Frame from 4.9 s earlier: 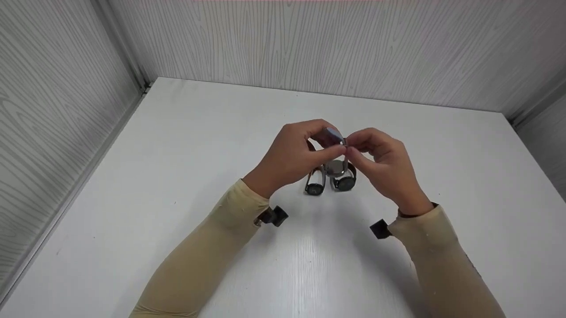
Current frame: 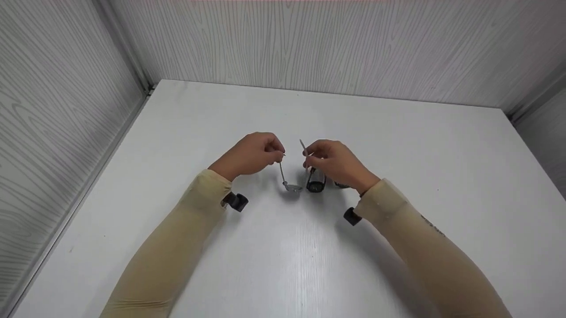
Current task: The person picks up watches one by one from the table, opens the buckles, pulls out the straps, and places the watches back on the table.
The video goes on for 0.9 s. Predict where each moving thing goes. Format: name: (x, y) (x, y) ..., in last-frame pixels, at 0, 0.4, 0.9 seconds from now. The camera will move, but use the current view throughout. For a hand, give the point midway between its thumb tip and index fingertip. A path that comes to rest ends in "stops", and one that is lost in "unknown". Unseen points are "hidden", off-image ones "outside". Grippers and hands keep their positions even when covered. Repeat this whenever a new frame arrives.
right hand: (302, 153) (297, 149) (342, 138)

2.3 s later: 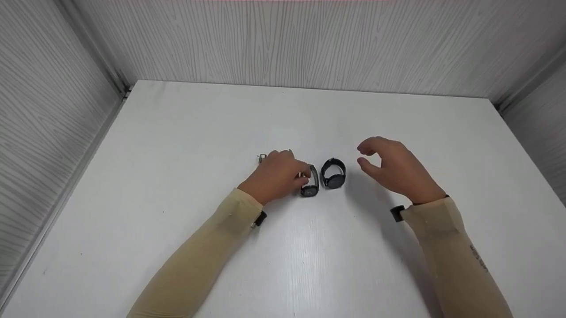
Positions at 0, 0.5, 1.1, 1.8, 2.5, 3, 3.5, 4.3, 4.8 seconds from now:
black watch with slim strap: (310, 189) (310, 184) (310, 190) (326, 164) (337, 184) (332, 187) (330, 186) stops
left hand: (304, 175) (299, 177) (303, 172) (314, 162) (330, 172) (333, 165) (329, 160) (336, 158) (330, 151)
right hand: (355, 154) (353, 155) (352, 153) (339, 149) (346, 157) (341, 163) (336, 160) (329, 157) (334, 152)

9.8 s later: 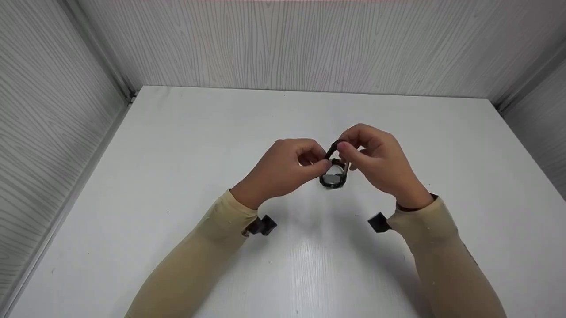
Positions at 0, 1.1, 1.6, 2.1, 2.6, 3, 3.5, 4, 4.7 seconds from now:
black watch with slim strap: (333, 178) (332, 178) (331, 182) (329, 186) (330, 186) (326, 184) (325, 191) (321, 188) (315, 186)
right hand: (333, 144) (333, 144) (329, 148) (329, 154) (330, 155) (326, 153) (328, 160) stops

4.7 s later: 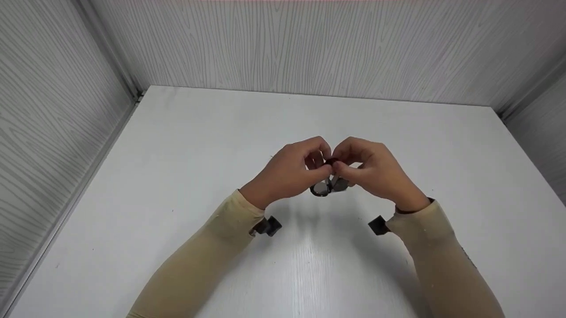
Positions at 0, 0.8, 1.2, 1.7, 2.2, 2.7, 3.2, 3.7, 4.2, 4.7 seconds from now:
black watch with slim strap: (320, 187) (325, 190) (327, 191) (338, 193) (336, 190) (326, 188) (327, 186) (333, 190) (333, 191) (328, 188)

